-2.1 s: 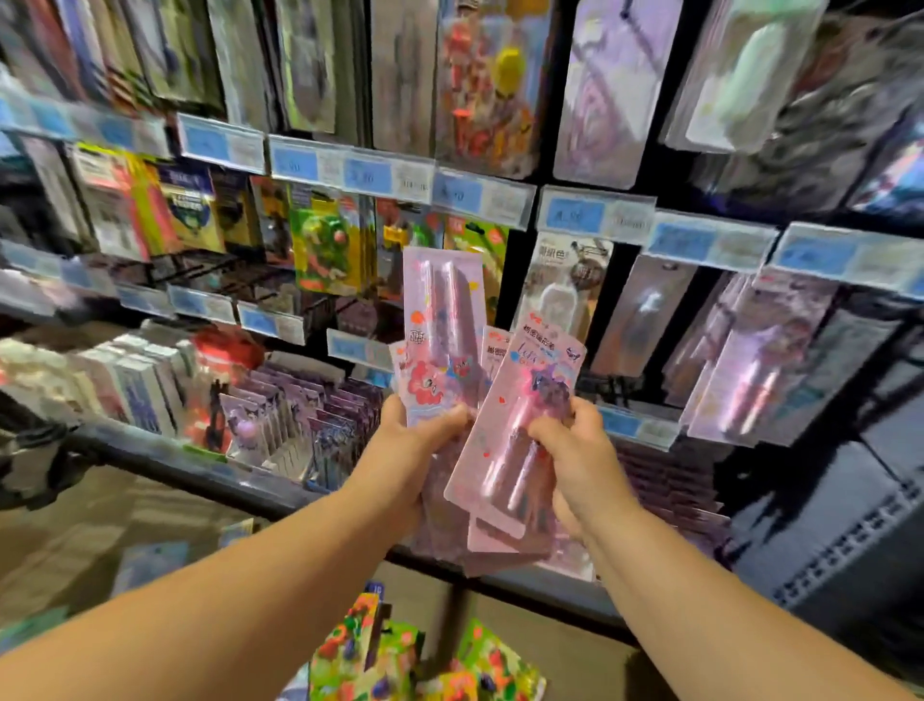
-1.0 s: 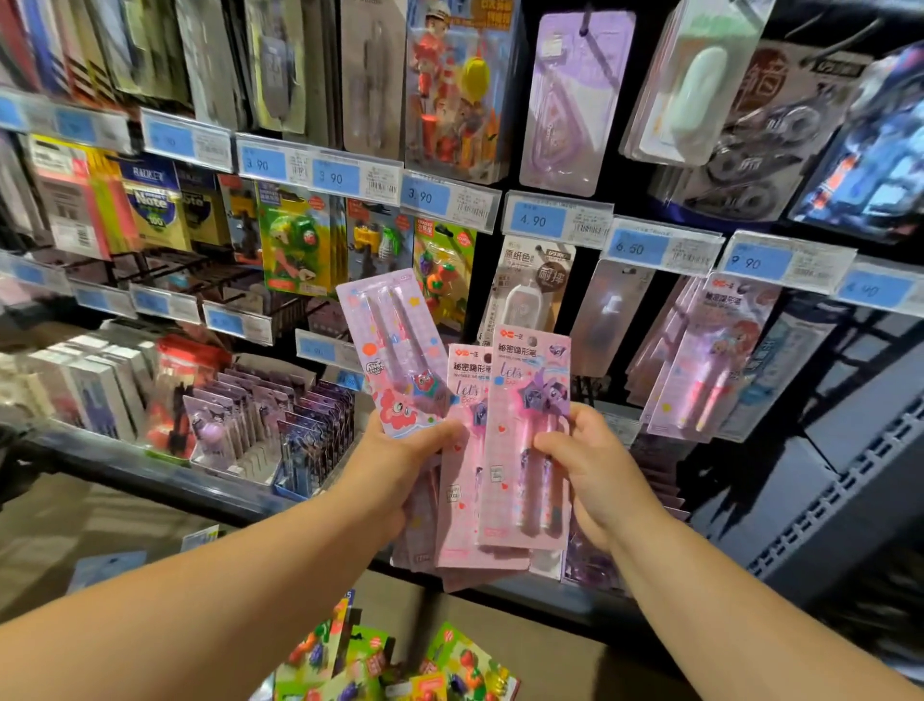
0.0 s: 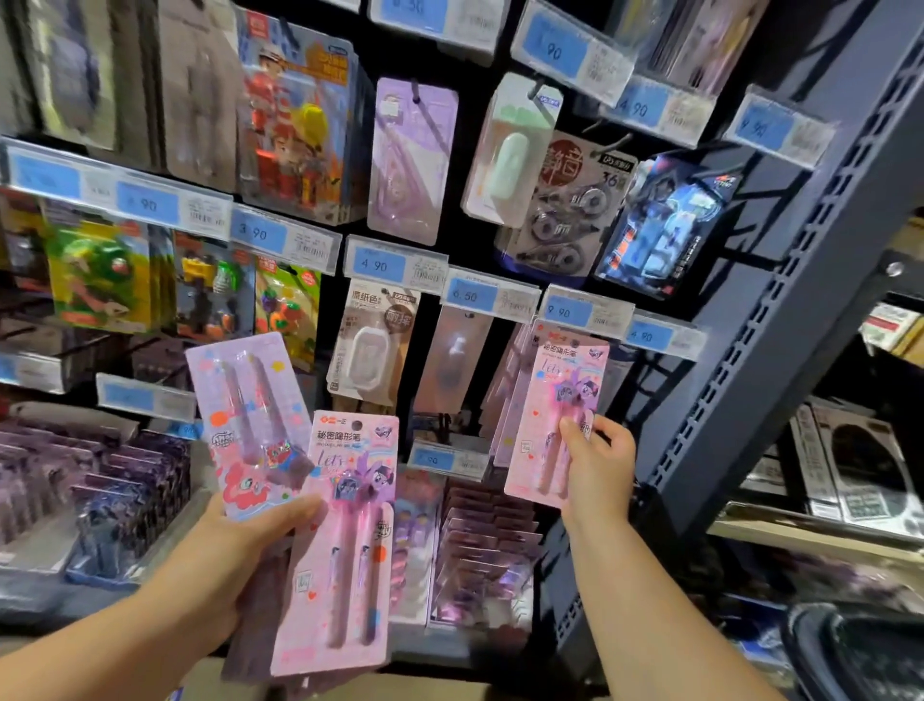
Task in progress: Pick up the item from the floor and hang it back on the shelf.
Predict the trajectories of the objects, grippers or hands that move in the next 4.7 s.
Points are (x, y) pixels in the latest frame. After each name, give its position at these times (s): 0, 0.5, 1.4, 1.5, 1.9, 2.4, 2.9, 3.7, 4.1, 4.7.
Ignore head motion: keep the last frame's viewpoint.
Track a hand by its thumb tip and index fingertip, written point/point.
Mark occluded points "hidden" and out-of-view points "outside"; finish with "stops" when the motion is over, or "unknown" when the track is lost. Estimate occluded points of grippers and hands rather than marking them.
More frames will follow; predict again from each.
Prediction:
pink pen pack with purple pony: (556, 419) (540, 419) (537, 400) (537, 400) (537, 400) (537, 400) (537, 400) (537, 400) (537, 400) hidden
pink pen pack with purple pony: (338, 542) (350, 540) (347, 550) (345, 547) (342, 534) (348, 528) (429, 455) (547, 420) (541, 418) (532, 398)
lilac pen pack with pink pony: (253, 423) (261, 422) (275, 422) (270, 417) (257, 418) (252, 424) (258, 432) (310, 446) (314, 444) (361, 483)
pink pen pack with purple pony: hidden hidden hidden hidden hidden hidden (355, 571) (393, 554) (395, 578) (398, 632)
lilac pen pack with pink pony: hidden hidden hidden hidden hidden (277, 602) (293, 583) (333, 596) (336, 599) (326, 667)
left hand: (325, 508)/(327, 479) (334, 509)/(332, 478) (344, 513)/(336, 476) (341, 509)/(331, 474) (321, 496)/(326, 482) (319, 493)/(321, 483) (309, 497)/(312, 476) (366, 531)/(357, 490) (377, 525)/(364, 487) (383, 577)/(388, 533)
right hand: (563, 420)/(584, 418) (555, 399)/(574, 402) (360, 487)/(392, 446) (348, 516)/(380, 461) (360, 508)/(361, 478) (368, 522)/(363, 487) (445, 460)/(450, 444) (559, 399)/(568, 388) (557, 399)/(588, 407) (361, 465)/(379, 442)

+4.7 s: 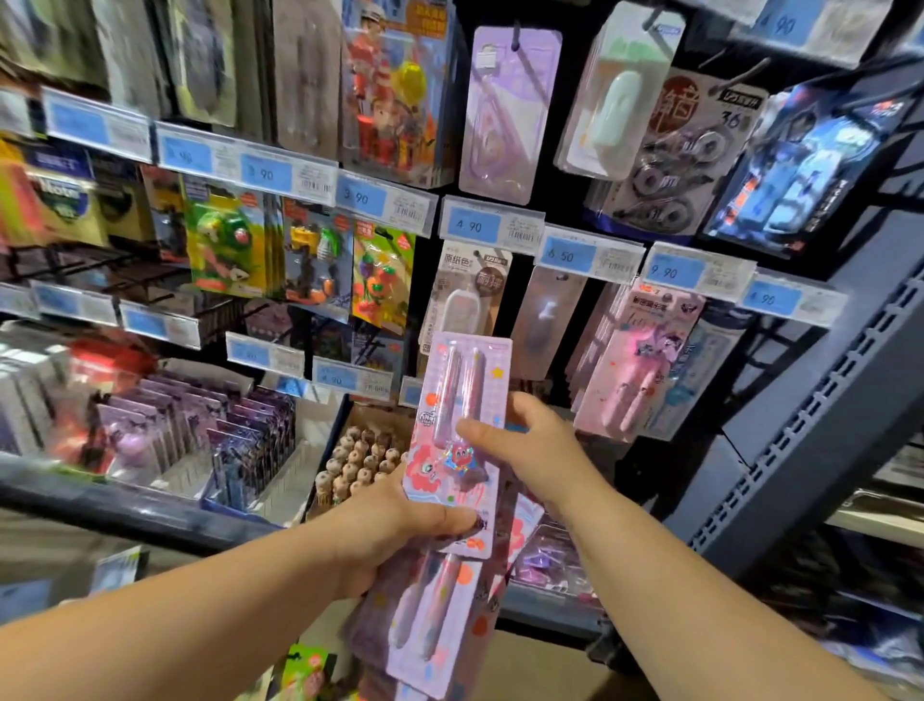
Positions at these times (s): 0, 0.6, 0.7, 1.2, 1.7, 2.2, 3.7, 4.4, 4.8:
lilac pen pack with pink pony: (458, 438) (475, 451) (481, 442) (526, 416) (537, 447) (505, 425) (553, 438) (648, 407) (665, 397)
pink pen pack with purple pony: (495, 578) (514, 633) (520, 630) hidden hidden hidden (482, 596) (477, 504) (481, 497)
lilac pen pack with pink pony: hidden hidden hidden (481, 614) (456, 562) (429, 531) (470, 610) (459, 559) (469, 550)
lilac pen pack with pink pony: (430, 600) (449, 610) (453, 602) (431, 527) (407, 494) (375, 472) (428, 532) (410, 496) (415, 493)
left hand: (481, 526)/(483, 486) (500, 555)/(520, 499) (497, 562)/(518, 490) (465, 524)/(463, 464) (443, 490)/(424, 434) (406, 467)/(388, 415) (463, 525)/(449, 466) (450, 490)/(427, 438) (467, 501)/(439, 440)
right hand: (458, 420)/(474, 400) (477, 421)/(484, 418) (488, 414)/(491, 413) (540, 392)/(543, 382) (518, 436)/(522, 401) (529, 458)/(540, 422) (550, 400)/(563, 412) (639, 410)/(655, 395) (663, 389)/(696, 366)

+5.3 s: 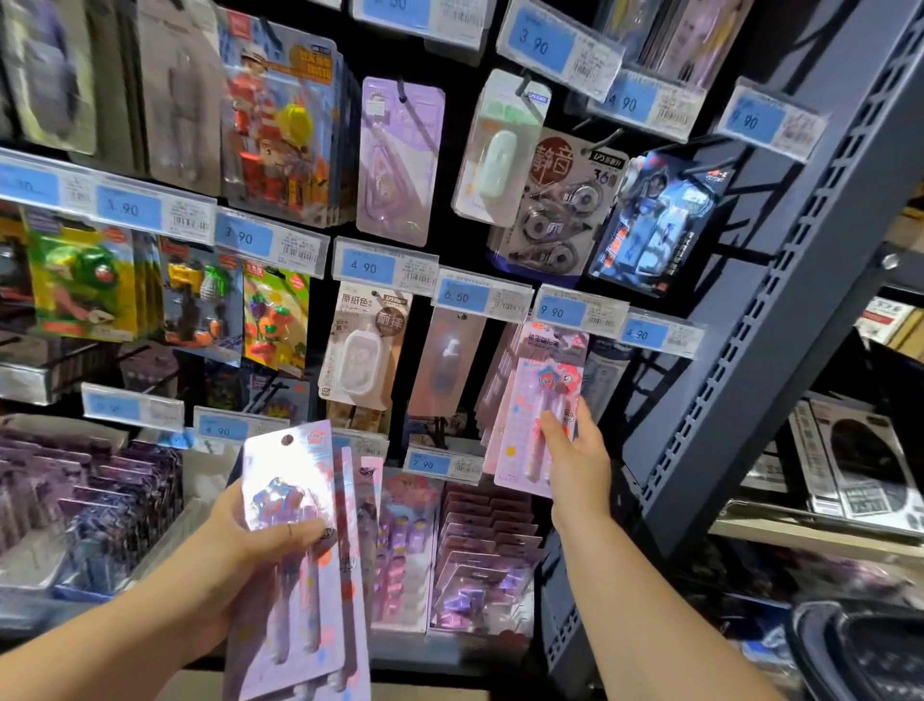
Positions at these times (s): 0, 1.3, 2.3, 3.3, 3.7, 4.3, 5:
lilac pen pack with pink pony: (540, 422) (531, 395) (531, 395) (531, 395) hidden hidden hidden
pink pen pack with purple pony: (367, 549) (354, 526) (460, 454) (538, 424) (536, 393) (530, 398) (530, 398)
lilac pen pack with pink pony: (351, 600) (344, 607) (325, 590) (344, 586) (343, 583) (339, 583) (359, 516)
lilac pen pack with pink pony: (292, 559) (293, 551) (267, 544) (284, 548) (287, 539) (283, 530) (275, 521)
left hand: (346, 550)/(324, 494) (322, 530)/(333, 487) (312, 520)/(299, 490) (323, 524)/(309, 491) (323, 522)/(314, 487) (305, 507)/(302, 472) (297, 500)/(282, 455)
right hand: (547, 411)/(579, 392) (344, 524)/(336, 528) (473, 455)/(474, 442) (545, 396)/(569, 390) (518, 401)/(536, 409) (332, 570)/(321, 544) (365, 495)/(353, 493)

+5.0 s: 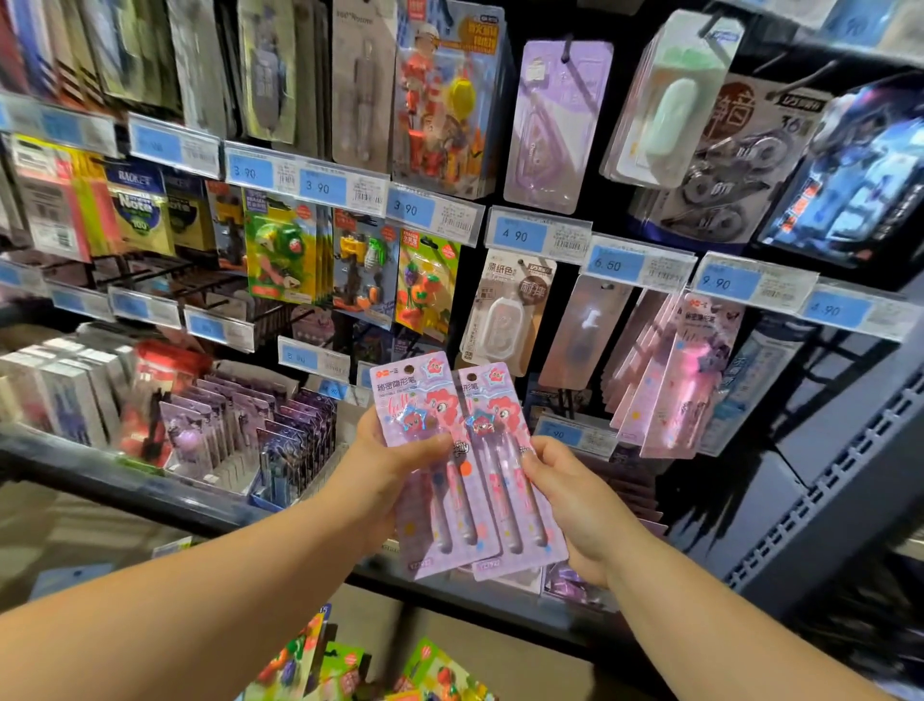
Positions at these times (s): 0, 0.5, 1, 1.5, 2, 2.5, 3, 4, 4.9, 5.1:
lilac pen pack with pink pony: (510, 470) (631, 409) (700, 407) (683, 394) (683, 396) (711, 364) hidden hidden hidden hidden
lilac pen pack with pink pony: (433, 464) (448, 488) (469, 486) (468, 486) (494, 506) (623, 442) (712, 415) (703, 401) (682, 368) (680, 369)
left hand: (454, 448)/(436, 408) (466, 470)/(463, 448) (492, 477)/(482, 445) (487, 472)/(480, 445) (518, 498)/(499, 457) (634, 429)/(623, 404) (682, 435)/(677, 422) (667, 400)/(670, 388) (642, 374)/(635, 359) (631, 378)/(625, 368)
right hand: (510, 452)/(498, 450) (632, 429)/(643, 403) (696, 414)/(702, 397) (693, 398)/(703, 381) (681, 390)/(716, 412) (643, 418)/(633, 424) (706, 431)/(705, 415) (700, 402)/(729, 388) (677, 387)/(697, 386) (682, 391)/(707, 391)

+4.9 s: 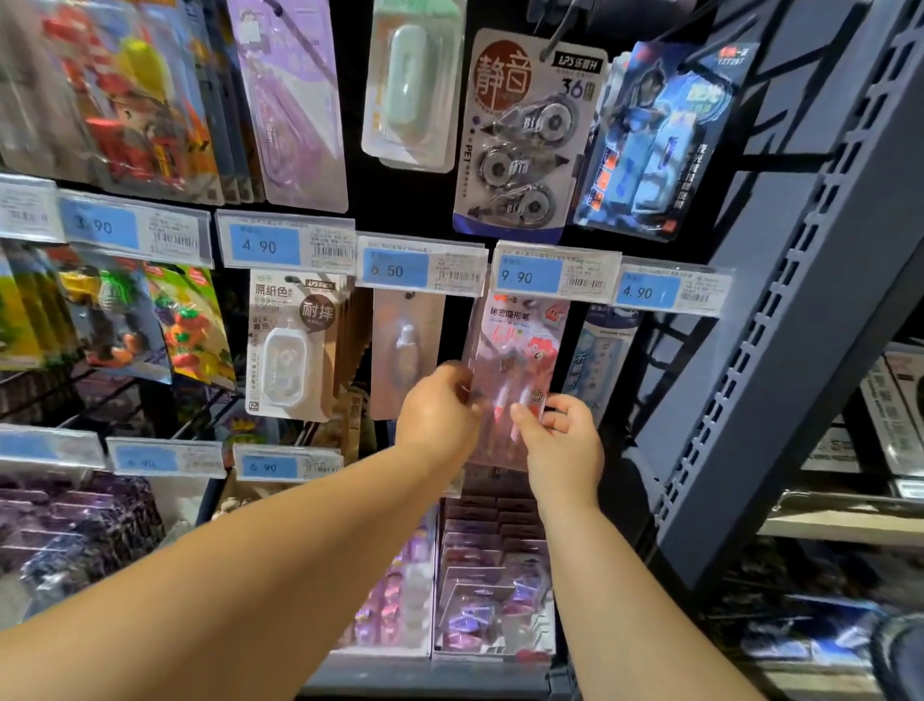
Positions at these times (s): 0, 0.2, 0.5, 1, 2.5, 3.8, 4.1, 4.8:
left hand: (477, 391)/(471, 373) (466, 398)/(461, 386) (437, 449)/(424, 436) outside outside outside outside outside
right hand: (517, 400)/(541, 394) (522, 403)/(553, 397) (476, 426)/(504, 425) outside outside outside outside outside

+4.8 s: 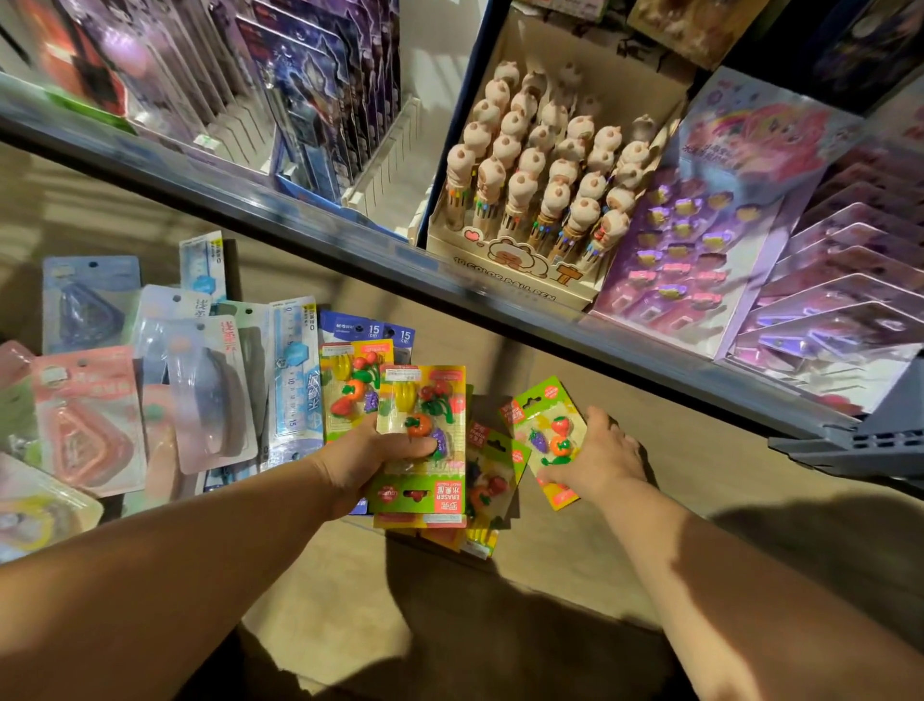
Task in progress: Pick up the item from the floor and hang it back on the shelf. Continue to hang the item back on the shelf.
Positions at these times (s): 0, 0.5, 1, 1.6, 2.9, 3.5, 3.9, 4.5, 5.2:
green fruit eraser pack: (556, 441) (560, 381) hidden hidden hidden hidden hidden hidden hidden
green fruit eraser pack: (419, 441) (444, 385) hidden hidden hidden hidden hidden hidden hidden
green fruit eraser pack: (419, 519) (451, 479) hidden hidden outside outside outside hidden hidden
left hand: (436, 449)/(445, 421) (461, 399)/(470, 383) unknown
right hand: (537, 469)/(586, 414) (537, 395)/(612, 336) unknown

